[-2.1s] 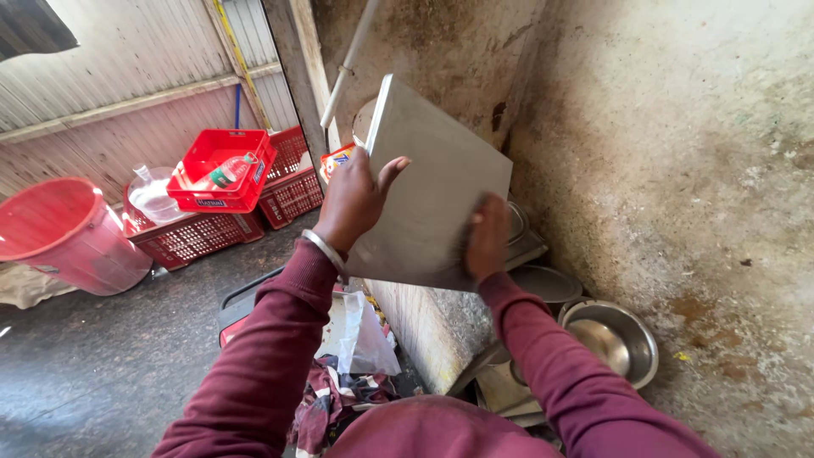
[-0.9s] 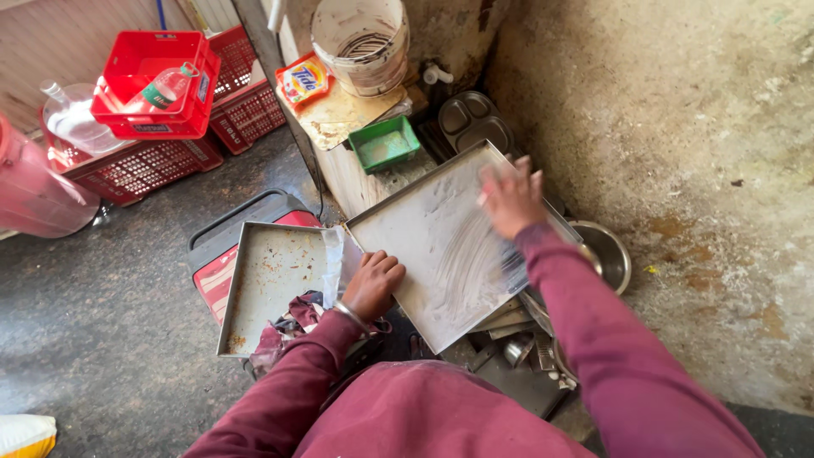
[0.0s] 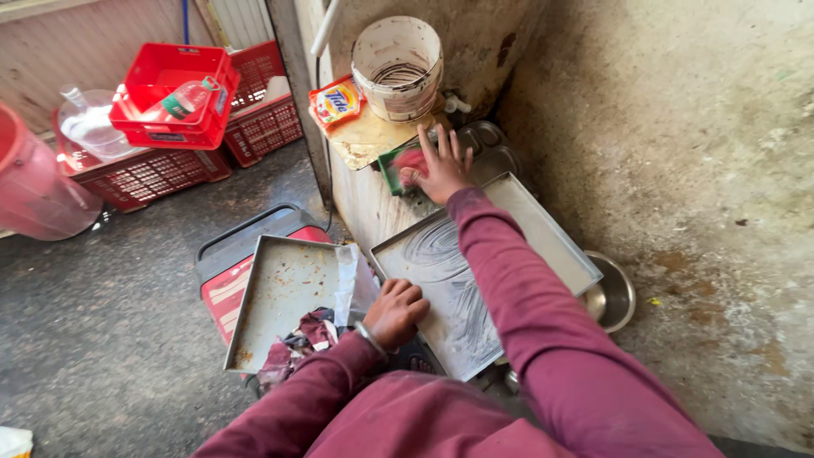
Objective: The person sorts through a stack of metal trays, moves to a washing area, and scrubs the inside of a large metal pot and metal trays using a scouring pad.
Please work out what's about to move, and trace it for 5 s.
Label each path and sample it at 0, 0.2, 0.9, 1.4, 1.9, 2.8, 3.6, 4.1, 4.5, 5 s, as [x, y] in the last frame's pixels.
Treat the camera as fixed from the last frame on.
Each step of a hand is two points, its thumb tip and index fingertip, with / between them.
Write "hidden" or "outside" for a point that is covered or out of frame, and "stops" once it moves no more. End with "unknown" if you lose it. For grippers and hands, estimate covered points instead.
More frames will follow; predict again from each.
rectangular steel baking tray: [477, 274] [478, 266] [614, 194] [528, 171] [521, 166] [494, 173] [509, 170] [493, 173] [520, 153] [518, 161]
white plastic tap: [454, 103] [454, 103] [454, 103] [456, 98] [470, 83] stops
left hand: [416, 319]/[425, 306] [383, 299]/[376, 262] [510, 101]/[503, 104] [463, 111]/[458, 114] [487, 104]/[484, 107] [484, 106]/[477, 112] [487, 106]/[484, 109] stops
right hand: [421, 159]/[430, 130] [527, 187]/[555, 177] [660, 244]/[644, 255] [563, 199]/[556, 204] [549, 190]/[539, 197] [533, 209]/[523, 216] [550, 199]/[537, 209] [529, 213]/[515, 224] [553, 191]/[542, 200] [556, 192]/[547, 201]

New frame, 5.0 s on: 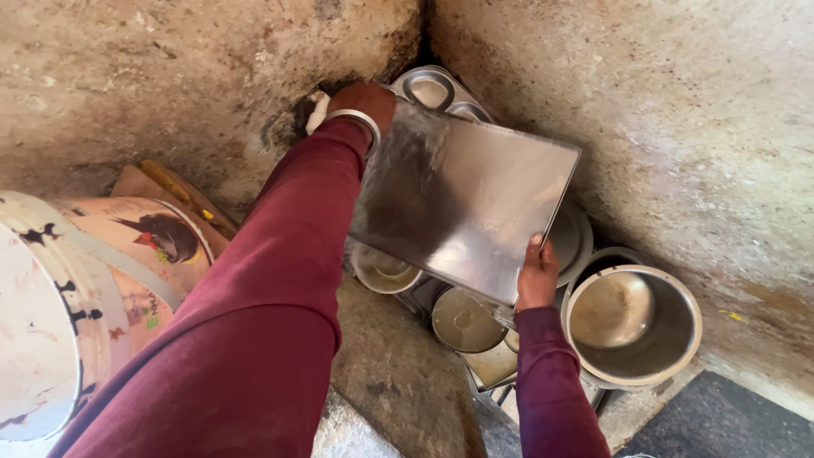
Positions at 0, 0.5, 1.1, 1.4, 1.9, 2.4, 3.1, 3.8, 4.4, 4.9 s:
rectangular steel baking tray: [460, 197] [437, 211] [476, 179] [483, 177] [437, 177] [425, 184] [428, 200] [437, 182] [565, 169] [443, 169]
left hand: [381, 109]/[382, 107] [387, 110]/[383, 113] [382, 111]/[383, 106] [390, 101]/[380, 110] [382, 99]/[380, 76] [373, 106]/[379, 86] [395, 84]/[386, 91] [387, 91]/[391, 76] [530, 208]/[522, 194] [464, 264]/[452, 250]
right hand: [538, 235]/[526, 247] [515, 253]/[508, 255] [540, 237]/[532, 256] [547, 234]/[535, 247] [516, 246]/[491, 246] [537, 212]/[524, 200] [527, 194]/[511, 197] [512, 220]/[507, 223] [519, 232]/[497, 220] [497, 232]/[500, 223]

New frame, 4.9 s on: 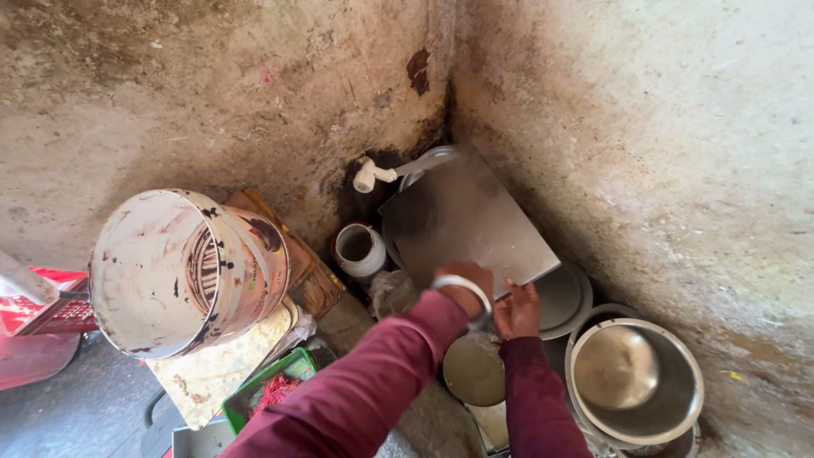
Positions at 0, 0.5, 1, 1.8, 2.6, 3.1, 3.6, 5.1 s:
rectangular steel baking tray: [468, 223] [469, 232] [496, 211] [462, 235] [469, 218] [485, 209] [475, 221] [557, 397]
white plastic tap: [370, 174] [381, 175] [382, 176] [384, 180] [387, 178] [384, 179] [381, 170] [352, 170]
left hand: [482, 299]/[472, 288] [389, 183]/[362, 171] [382, 179]/[363, 171] [393, 182]/[366, 173] [383, 181]/[366, 173] [383, 181]/[366, 174] [383, 176]/[364, 169] outside
right hand: [513, 281]/[515, 274] [524, 277]/[517, 269] [558, 269]/[554, 256] [527, 275]/[516, 269] [534, 263]/[513, 256] [546, 255]/[534, 249] [542, 266]/[523, 260] [632, 447]/[629, 437]

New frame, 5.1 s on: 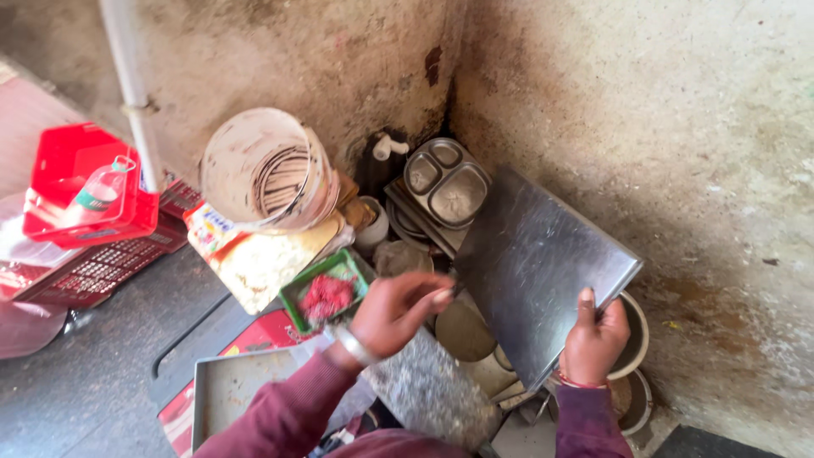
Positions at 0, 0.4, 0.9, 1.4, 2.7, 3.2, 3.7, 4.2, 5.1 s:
rectangular steel baking tray: [541, 270] [509, 329] outside outside outside outside outside outside hidden
left hand: [441, 296]/[445, 285] [348, 410]/[360, 393] outside outside outside outside outside outside unknown
right hand: [588, 291]/[586, 289] [564, 292]/[568, 306] outside outside outside outside outside outside outside

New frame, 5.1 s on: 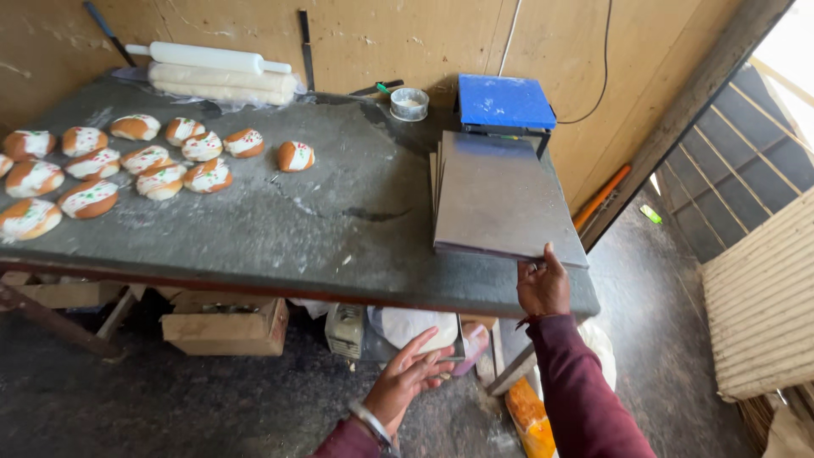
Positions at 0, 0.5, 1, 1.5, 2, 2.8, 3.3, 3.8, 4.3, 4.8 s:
rectangular steel baking tray: [502, 197] [460, 181] [460, 181] hidden hidden hidden hidden hidden hidden hidden
left hand: [433, 352]/[435, 327] [439, 309]/[442, 294] outside/[239, 454] outside outside outside unknown
right hand: [552, 245]/[542, 242] [514, 276]/[495, 268] [289, 387]/[272, 403] outside outside outside unknown

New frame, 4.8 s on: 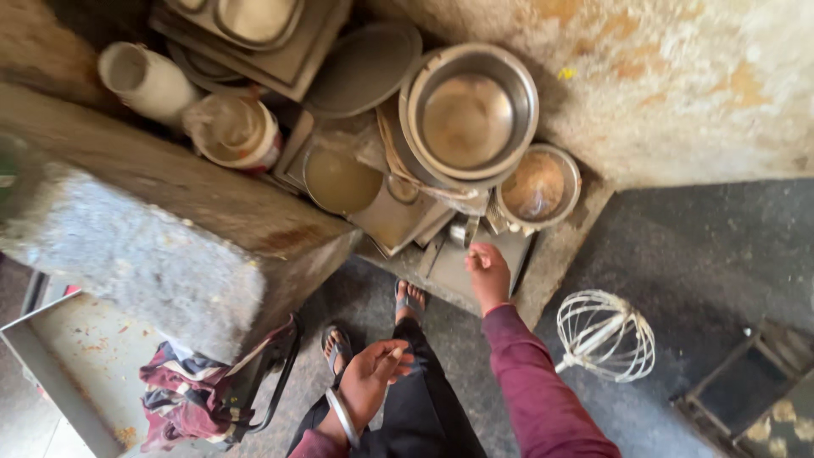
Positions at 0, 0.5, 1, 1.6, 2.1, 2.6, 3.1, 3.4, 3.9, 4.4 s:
large round steel pot: [471, 114] [477, 119] [519, 77] [288, 58] outside outside outside outside outside outside
left hand: [398, 351]/[406, 344] [335, 380]/[343, 371] [197, 398]/[211, 377] outside/[1, 185] outside outside outside outside outside outside
right hand: [470, 249]/[472, 243] [493, 123]/[502, 130] [533, 36]/[551, 27] [241, 5]/outside outside [271, 20]/outside [246, 21]/[236, 23] outside outside outside

